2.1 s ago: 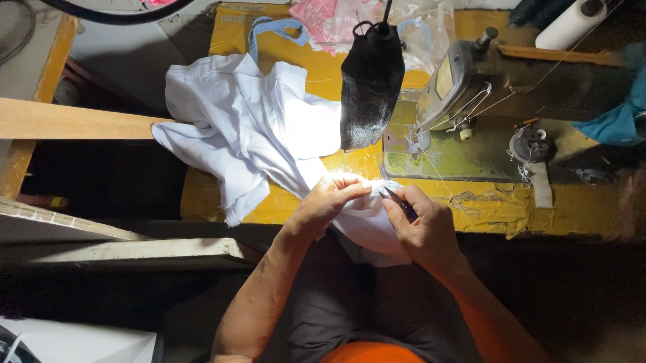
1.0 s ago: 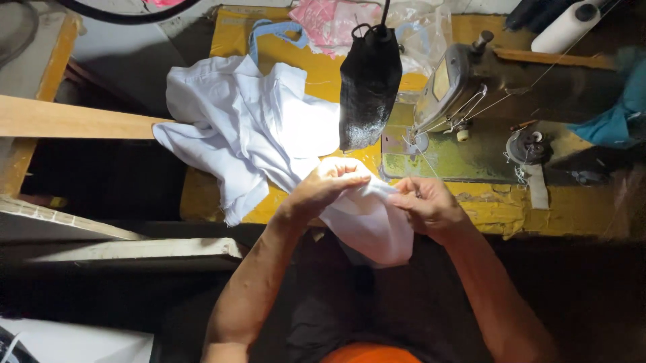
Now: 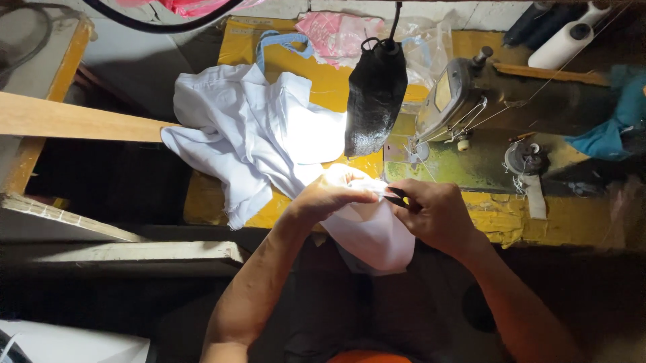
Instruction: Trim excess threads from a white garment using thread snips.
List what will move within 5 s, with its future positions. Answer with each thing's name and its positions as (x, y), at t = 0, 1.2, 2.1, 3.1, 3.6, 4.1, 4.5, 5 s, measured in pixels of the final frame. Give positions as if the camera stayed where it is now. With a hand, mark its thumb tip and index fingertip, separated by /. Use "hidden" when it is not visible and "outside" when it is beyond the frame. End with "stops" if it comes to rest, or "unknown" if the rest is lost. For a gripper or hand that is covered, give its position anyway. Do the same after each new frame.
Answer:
black thread snips: (403, 199) (387, 204) (402, 197) (414, 195) (392, 204) (392, 204) (390, 202) (401, 201)
left hand: (387, 196)/(378, 194) (387, 189)/(380, 190) (378, 198)/(376, 191) (366, 187)/(363, 190) (364, 187)/(360, 194) (364, 188)/(361, 195) (368, 186)/(360, 193) (372, 187)/(364, 190)
right hand: (388, 204)/(388, 193) (387, 200)/(395, 196) (388, 201)/(395, 199) (395, 193)/(402, 196) (382, 201)/(381, 197) (384, 200)/(380, 196) (383, 199)/(381, 195) (388, 197)/(388, 200)

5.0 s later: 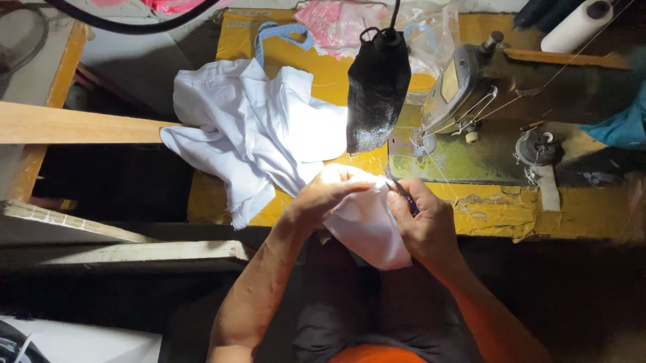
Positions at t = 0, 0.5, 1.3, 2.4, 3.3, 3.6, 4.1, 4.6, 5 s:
black thread snips: (407, 198) (395, 202) (397, 203) (393, 202) (415, 206) (423, 207) (396, 215) (401, 186) (386, 215)
left hand: (376, 184)/(368, 188) (369, 183)/(367, 187) (368, 182)/(363, 185) (368, 183)/(362, 186) (361, 197)/(377, 223) (377, 208)/(375, 214) (374, 208)/(378, 216) (367, 209)/(369, 219) (367, 209)/(367, 224)
right hand: (393, 194)/(393, 197) (385, 200)/(385, 198) (388, 199)/(385, 196) (386, 199)/(386, 197) (395, 210)/(397, 211) (396, 206)/(402, 205) (379, 212)/(380, 205) (381, 194)/(380, 201) (366, 216)/(368, 209)

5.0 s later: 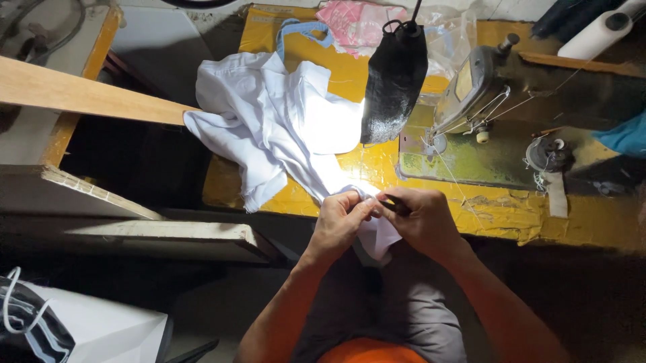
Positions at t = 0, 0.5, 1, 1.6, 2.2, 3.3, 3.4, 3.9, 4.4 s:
black thread snips: (395, 206) (403, 184) (407, 181) (412, 178) (385, 188) (406, 177) (409, 182) (397, 191) (417, 175)
left hand: (376, 200)/(376, 214) (363, 195)/(362, 209) (311, 171)/(318, 178) (354, 170)/(351, 168) (370, 179)/(357, 172) (362, 175)/(351, 172) (362, 175)/(351, 171) (365, 171)/(350, 165) (367, 161)/(365, 166)
right hand: (375, 206)/(377, 199) (376, 193)/(383, 202) (400, 188)/(396, 199) (382, 180)/(389, 178) (380, 186)/(384, 182) (389, 180)/(389, 182) (385, 182)/(387, 181) (367, 192)/(379, 178) (396, 186)/(399, 190)

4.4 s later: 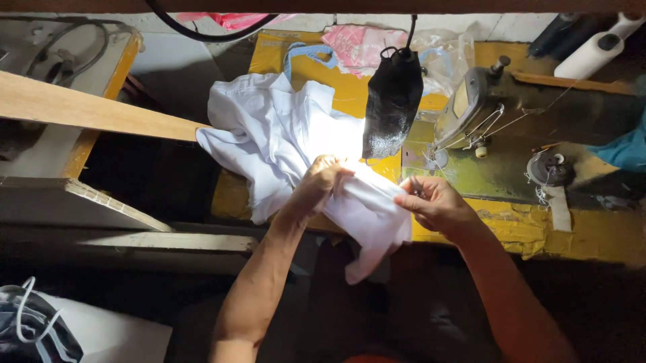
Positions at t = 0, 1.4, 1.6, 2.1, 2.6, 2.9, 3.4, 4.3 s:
black thread snips: (417, 188) (403, 181) (410, 186) (399, 204) (398, 204) (398, 202) (396, 202) (391, 203)
left hand: (367, 174)/(366, 178) (375, 193)/(371, 197) (373, 190)/(373, 193) (377, 189)/(375, 193) (383, 198)/(379, 195) (377, 196)/(371, 198) (380, 193)/(373, 197) (374, 200)/(372, 197)
right hand: (396, 198)/(399, 202) (380, 195)/(379, 197) (390, 181)/(388, 180) (389, 200)/(387, 208) (387, 199)/(383, 206) (386, 199)/(382, 206) (384, 200)/(382, 214) (383, 199)/(383, 200)

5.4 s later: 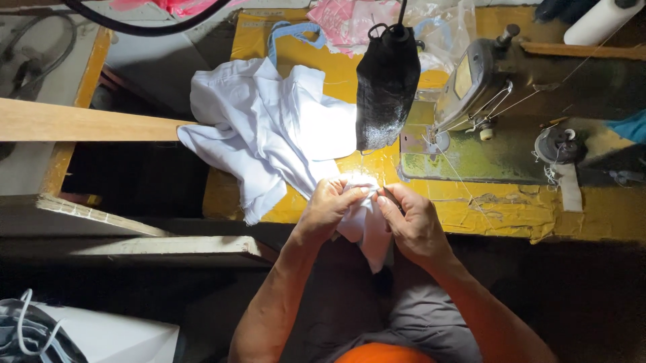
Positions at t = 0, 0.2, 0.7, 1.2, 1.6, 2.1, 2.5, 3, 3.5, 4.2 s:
right hand: (381, 197)/(376, 205) (383, 196)/(379, 208) (384, 194)/(376, 205) (381, 189)/(372, 206) (384, 202)/(388, 206) (383, 195)/(388, 206) (383, 195)/(388, 211) (382, 195)/(383, 205) stops

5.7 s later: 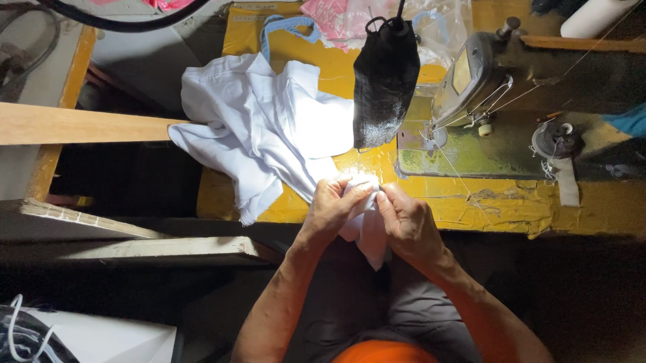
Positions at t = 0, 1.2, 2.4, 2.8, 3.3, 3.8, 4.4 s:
black thread snips: (388, 195) (391, 191) (395, 200) (395, 196) (386, 196) (396, 195) (399, 186)
right hand: (384, 194)/(382, 204) (387, 192)/(380, 199) (380, 201)/(384, 208) (379, 196)/(384, 207) (382, 194)/(384, 193) (383, 194)/(383, 188) (375, 199)/(367, 186)

